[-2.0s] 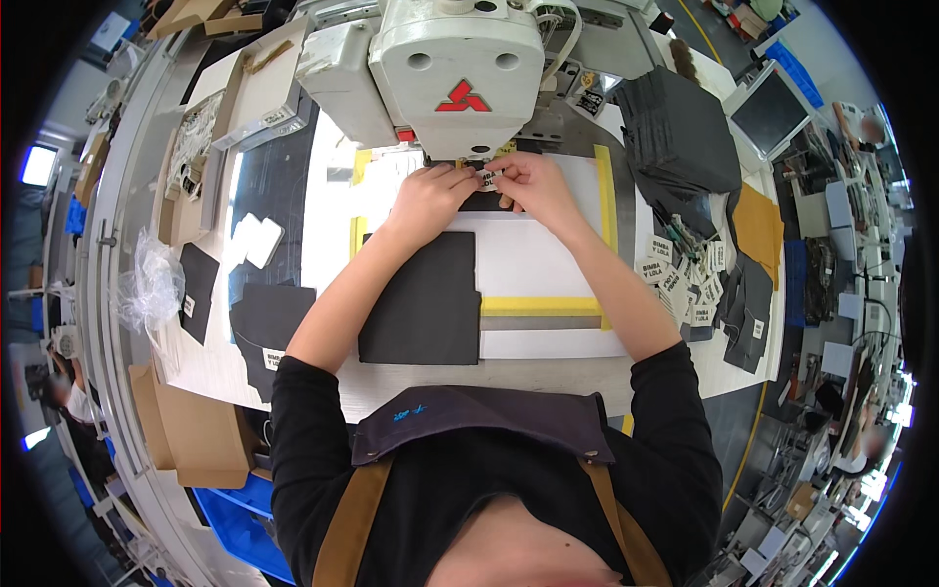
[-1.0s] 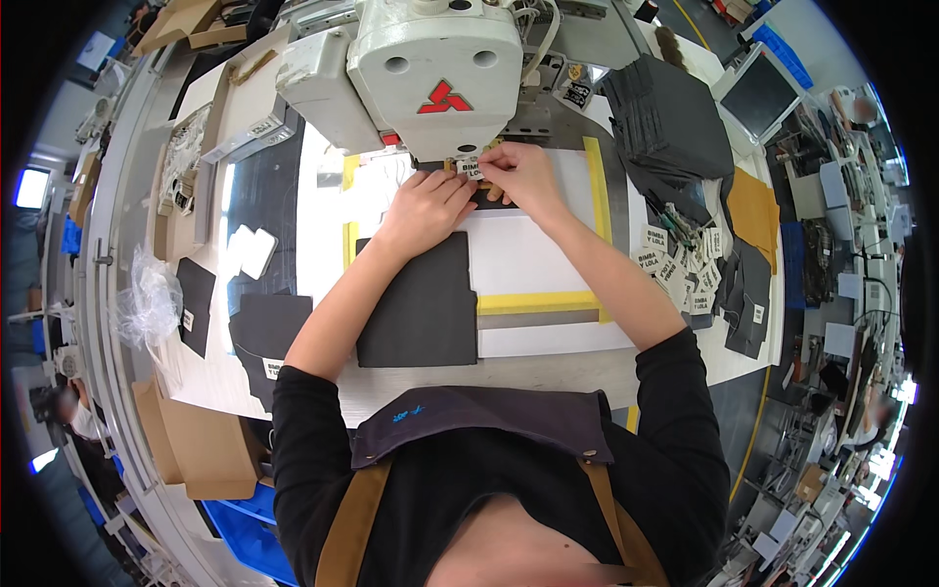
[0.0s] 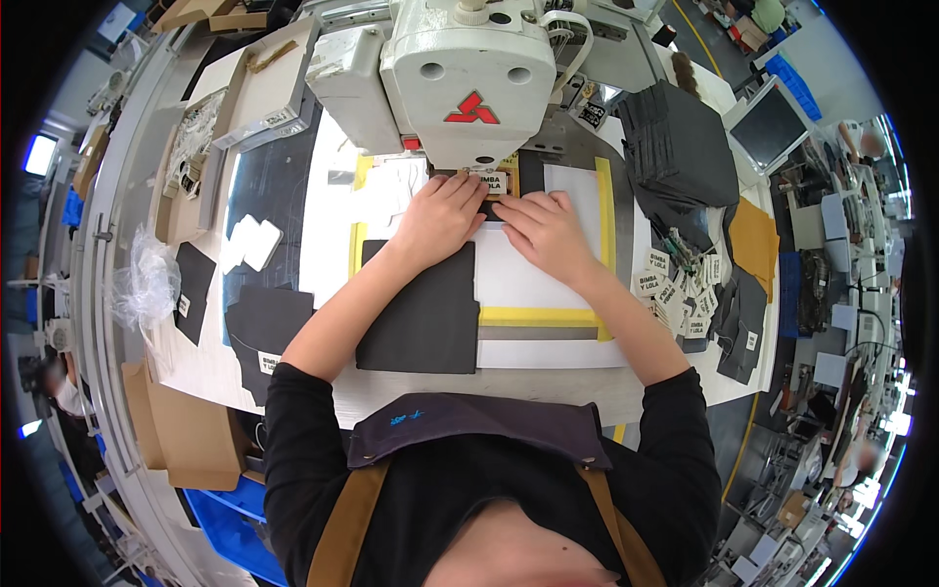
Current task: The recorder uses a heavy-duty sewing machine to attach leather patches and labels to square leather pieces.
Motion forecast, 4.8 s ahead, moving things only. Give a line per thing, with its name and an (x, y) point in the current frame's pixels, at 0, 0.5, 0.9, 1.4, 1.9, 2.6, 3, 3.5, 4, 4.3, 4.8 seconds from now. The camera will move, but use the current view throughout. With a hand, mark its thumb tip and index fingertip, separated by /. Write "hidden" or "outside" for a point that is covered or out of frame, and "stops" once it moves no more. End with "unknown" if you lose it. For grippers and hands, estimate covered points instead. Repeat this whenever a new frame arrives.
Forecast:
white printed brand label: (491, 183) (488, 182) (480, 183) (483, 181) (484, 182) (483, 183) (480, 184) (482, 178) (484, 172) (479, 173) (461, 181)
black square leather piece: (490, 210) (496, 214) (474, 209) (478, 208) (477, 209) (477, 210) (476, 211) (473, 191) (473, 194) (472, 198) (452, 207)
left hand: (479, 216)/(483, 187) (481, 221)/(494, 194) (468, 223)/(462, 170) (475, 223)/(453, 164) (475, 224)/(454, 164) (474, 223)/(455, 164) (464, 214)/(451, 170) (450, 189)/(442, 159) (450, 192)/(434, 172) (444, 193)/(427, 177) (421, 203)/(430, 176)
right hand: (508, 228)/(501, 211) (499, 235)/(499, 206) (489, 228)/(480, 187) (494, 225)/(483, 190) (492, 222)/(485, 193) (502, 221)/(486, 190) (501, 223)/(482, 191) (498, 204)/(482, 172) (504, 212)/(491, 180) (507, 216)/(499, 192) (489, 229)/(486, 208)

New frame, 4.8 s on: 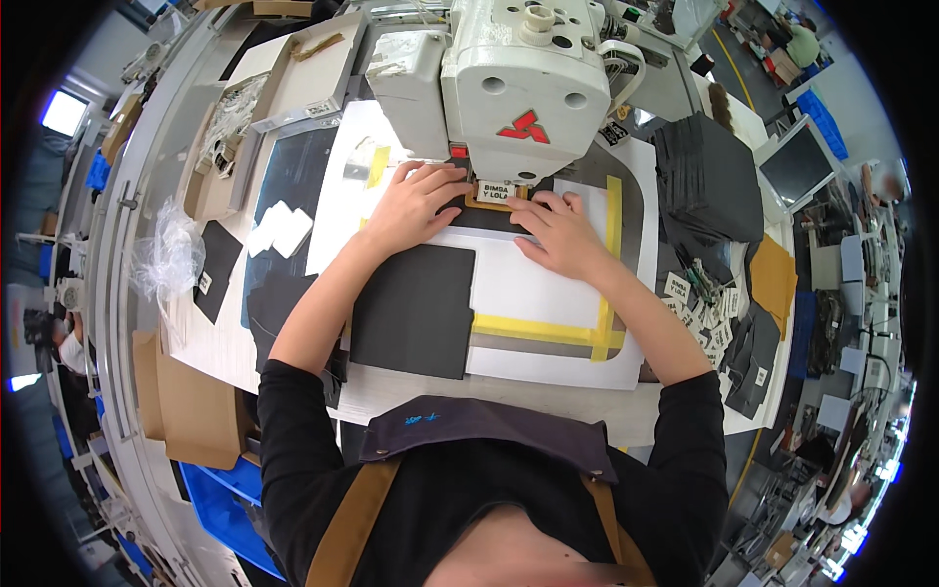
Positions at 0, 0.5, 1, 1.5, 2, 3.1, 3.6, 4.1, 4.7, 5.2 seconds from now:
white printed brand label: (496, 192) (505, 195) (511, 195) (510, 195) (509, 194) hidden hidden (520, 193) (521, 192) (535, 244)
black square leather piece: (484, 217) (495, 221) (500, 222) (503, 222) (507, 222) (507, 204) (500, 203) (517, 218) (521, 213) (534, 235)
left hand: (455, 210)/(466, 184) (473, 213)/(489, 201) (477, 213)/(498, 205) (479, 212)/(495, 202) (477, 212)/(498, 202) (473, 191)/(495, 184) (463, 198)/(474, 179) (463, 217)/(478, 214) (477, 209)/(481, 206) (494, 258)/(503, 250)
right hand: (519, 242)/(517, 221) (520, 243)/(521, 223) (522, 237)/(523, 216) (531, 231)/(531, 213) (542, 221)/(551, 206) (544, 195)/(556, 186) (542, 193)/(548, 193) (567, 213)/(574, 213) (556, 230)/(563, 216) (580, 288)/(573, 274)

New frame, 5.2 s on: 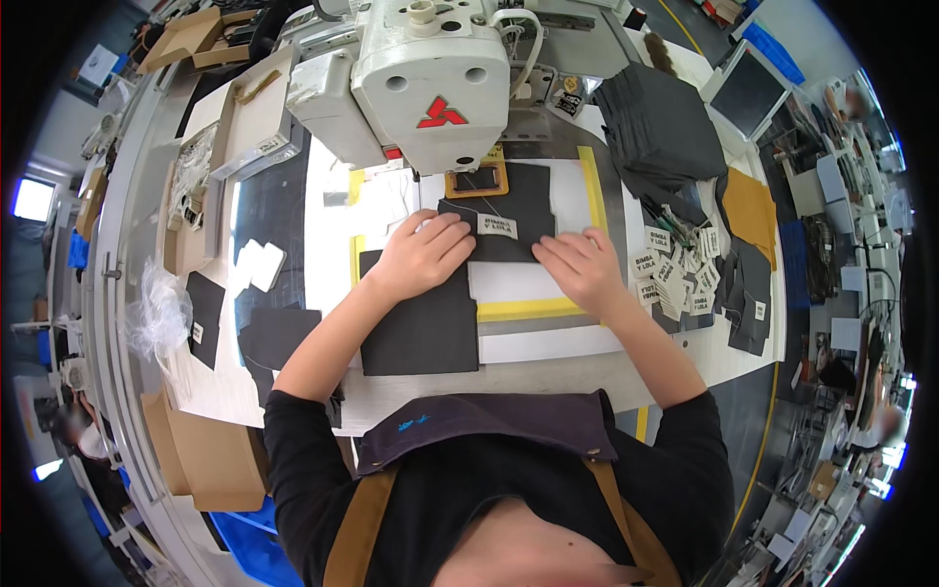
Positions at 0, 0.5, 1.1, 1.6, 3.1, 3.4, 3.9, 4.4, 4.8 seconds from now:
white printed brand label: (497, 226) (479, 292) (478, 298) (494, 294) hidden (287, 387) stops
black square leather piece: (497, 219) (464, 284) (458, 288) (473, 290) (318, 310) (277, 346) stops
green-handled thread snips: (678, 226) (671, 213) (691, 193) (521, 213) (574, 199) (579, 207) (608, 194) (600, 200) (615, 205)
white backing patch: hidden hidden hidden hidden hidden hidden (365, 214) (380, 202) (383, 214)
left hand: (460, 248)/(467, 238) (485, 335)/(498, 332) (495, 347)/(506, 339) (516, 342)/(526, 337) (249, 349)/(260, 331) (259, 406)/(268, 401) (337, 244)/(342, 221) (377, 217)/(368, 197) (380, 215)/(376, 205)
right hand: (552, 260)/(541, 246) (655, 239)/(658, 227) (687, 206)/(690, 199) (527, 225)/(500, 195) (573, 210)/(565, 184) (582, 214)/(574, 188) (608, 204)/(607, 180) (571, 215)/(568, 186) (501, 233)/(493, 208)

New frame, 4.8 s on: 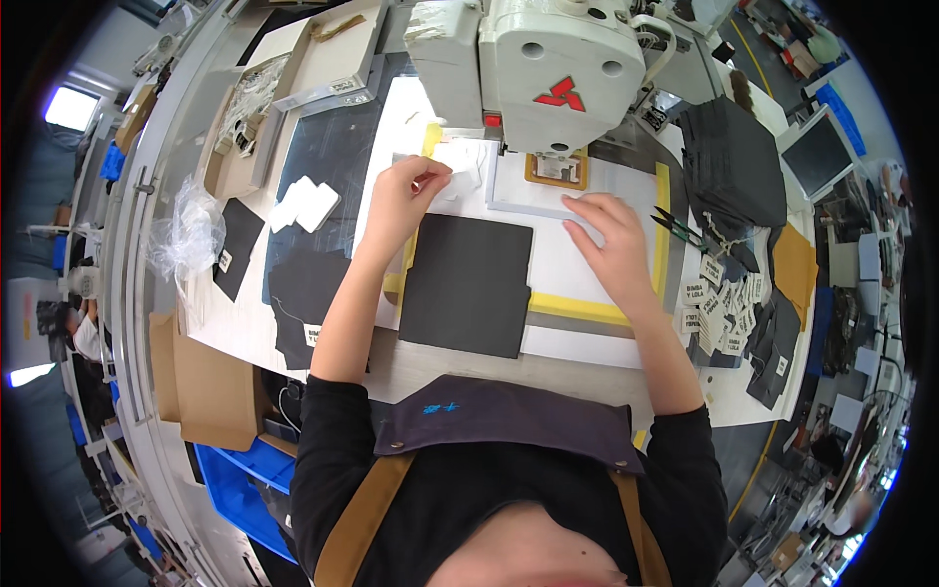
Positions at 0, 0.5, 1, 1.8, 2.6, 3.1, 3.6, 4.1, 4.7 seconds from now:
white backing patch: (452, 181) (487, 218) (504, 204) (554, 211) (553, 191) (561, 169) stops
small bunch of white backing patches: (455, 186) (485, 238) (427, 175) (456, 168) stops
left hand: (449, 181)/(446, 169) (474, 206)/(478, 192) (424, 161)/(419, 147) (529, 215)/(547, 208) (543, 223)/(550, 201) (576, 232)/(567, 176) (578, 234)/(567, 176) (580, 235)/(569, 177) (573, 218)/(574, 177)
right hand: (570, 228)/(568, 201) (512, 211)/(502, 199) (524, 206)/(529, 216) (574, 232)/(571, 216) (550, 240)/(558, 202) (549, 234)/(556, 198) (548, 235)/(553, 200) (547, 238)/(552, 203) (547, 241)/(558, 210)

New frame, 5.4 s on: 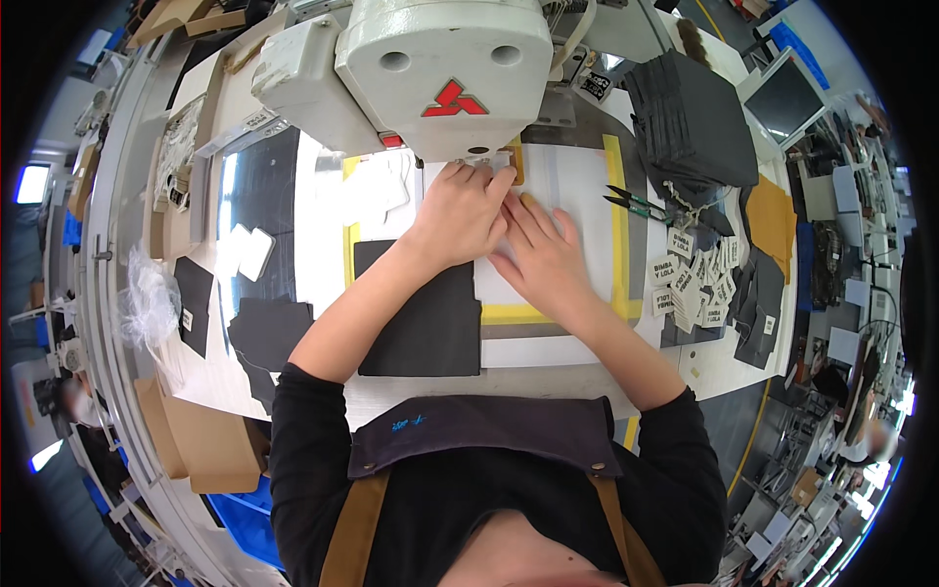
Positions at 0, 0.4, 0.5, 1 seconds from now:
left hand: (496, 208)/(506, 174) (444, 251)/(455, 228) (443, 259)/(450, 234) (443, 262)/(446, 235)
right hand: (497, 254)/(503, 212) (506, 297)/(504, 260) (499, 300)/(492, 266) (490, 299)/(479, 266)

